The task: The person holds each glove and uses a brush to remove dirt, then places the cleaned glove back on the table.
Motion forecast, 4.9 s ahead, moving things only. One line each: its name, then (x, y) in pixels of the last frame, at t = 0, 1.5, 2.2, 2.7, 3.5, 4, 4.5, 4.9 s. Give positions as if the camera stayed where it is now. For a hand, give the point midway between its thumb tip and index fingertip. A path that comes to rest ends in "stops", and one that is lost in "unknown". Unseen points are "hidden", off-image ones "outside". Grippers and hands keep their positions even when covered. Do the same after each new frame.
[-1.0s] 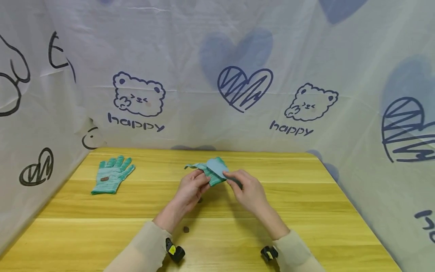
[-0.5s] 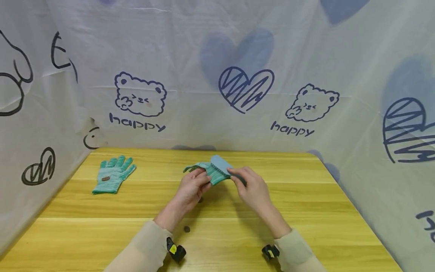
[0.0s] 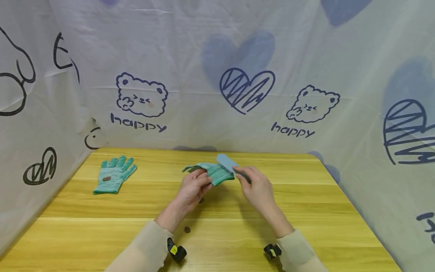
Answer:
light blue brush: (234, 168) (226, 172) (231, 168) (236, 166) (224, 171) (222, 173) (226, 171) (229, 169)
right hand: (233, 169) (226, 173) (231, 170) (236, 168) (224, 174) (224, 174) (227, 172) (229, 171)

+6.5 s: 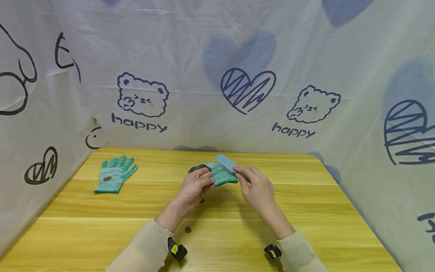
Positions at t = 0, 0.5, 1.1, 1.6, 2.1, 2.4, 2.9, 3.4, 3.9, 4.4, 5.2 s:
teal knit glove: (217, 174) (218, 174) (218, 174) (217, 174) (217, 172) (213, 168) (194, 161) (182, 177) (172, 182) stops
light blue brush: (233, 168) (234, 168) (236, 167) (238, 166) (245, 163) (250, 161) (253, 161) (254, 163) stops
left hand: (210, 171) (209, 172) (209, 172) (209, 171) (209, 170) (205, 165) (191, 161) (172, 176) (166, 182) (162, 184) (169, 182)
right hand: (233, 170) (234, 169) (235, 169) (238, 168) (244, 165) (249, 164) stops

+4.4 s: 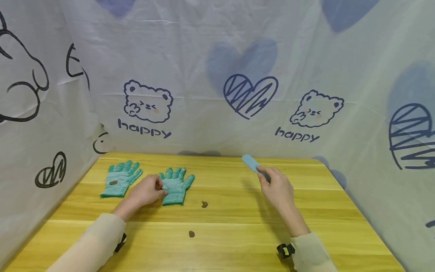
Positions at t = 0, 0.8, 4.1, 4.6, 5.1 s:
teal knit glove: (119, 180) (119, 180) (124, 181) (126, 181) (128, 178)
brown dirt clump: (113, 183) (113, 183) (116, 181) (119, 181) (122, 177)
left hand: (166, 188) (173, 186) (114, 181) (115, 182) (120, 178)

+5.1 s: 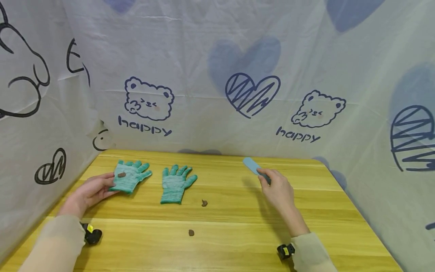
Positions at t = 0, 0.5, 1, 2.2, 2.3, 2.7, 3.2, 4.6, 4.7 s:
teal knit glove: (128, 176) (135, 171) (145, 165) (205, 160) (208, 161) (220, 168) (222, 173) stops
light blue brush: (257, 169) (257, 170) (257, 170) (259, 166) (259, 165) (251, 164) (236, 171) stops
brown dirt clump: (122, 175) (129, 165) (138, 160) (198, 153) (202, 154) (214, 160) (217, 164) stops
left hand: (120, 176) (128, 167) (138, 162) (194, 158) (198, 160) (208, 165) (210, 168) stops
right hand: (255, 171) (255, 172) (255, 171) (257, 167) (257, 167) (249, 167) (237, 174) stops

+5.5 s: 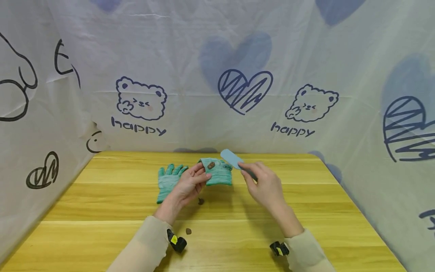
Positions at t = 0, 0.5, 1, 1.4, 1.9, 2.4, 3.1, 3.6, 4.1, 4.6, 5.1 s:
light blue brush: (239, 164) (227, 176) (229, 174) (228, 174) (230, 173) (236, 168) (230, 173) (233, 170) (243, 164) (235, 166) (229, 172)
right hand: (237, 167) (228, 177) (229, 176) (229, 176) (231, 174) (236, 170) (231, 175) (233, 173) (241, 167) (234, 170) (230, 174)

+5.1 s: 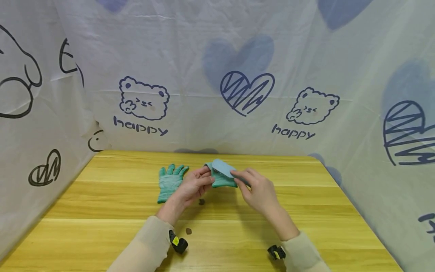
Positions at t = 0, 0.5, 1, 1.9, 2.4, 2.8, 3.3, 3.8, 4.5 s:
light blue brush: (230, 172) (234, 169) (242, 164) (227, 176) (232, 173) (236, 170) (238, 168) (234, 171) (228, 176)
brown dirt clump: (216, 168) (217, 169) (215, 175) (198, 206) stops
right hand: (231, 175) (234, 172) (241, 167) (228, 178) (233, 174) (236, 172) (237, 171) unknown

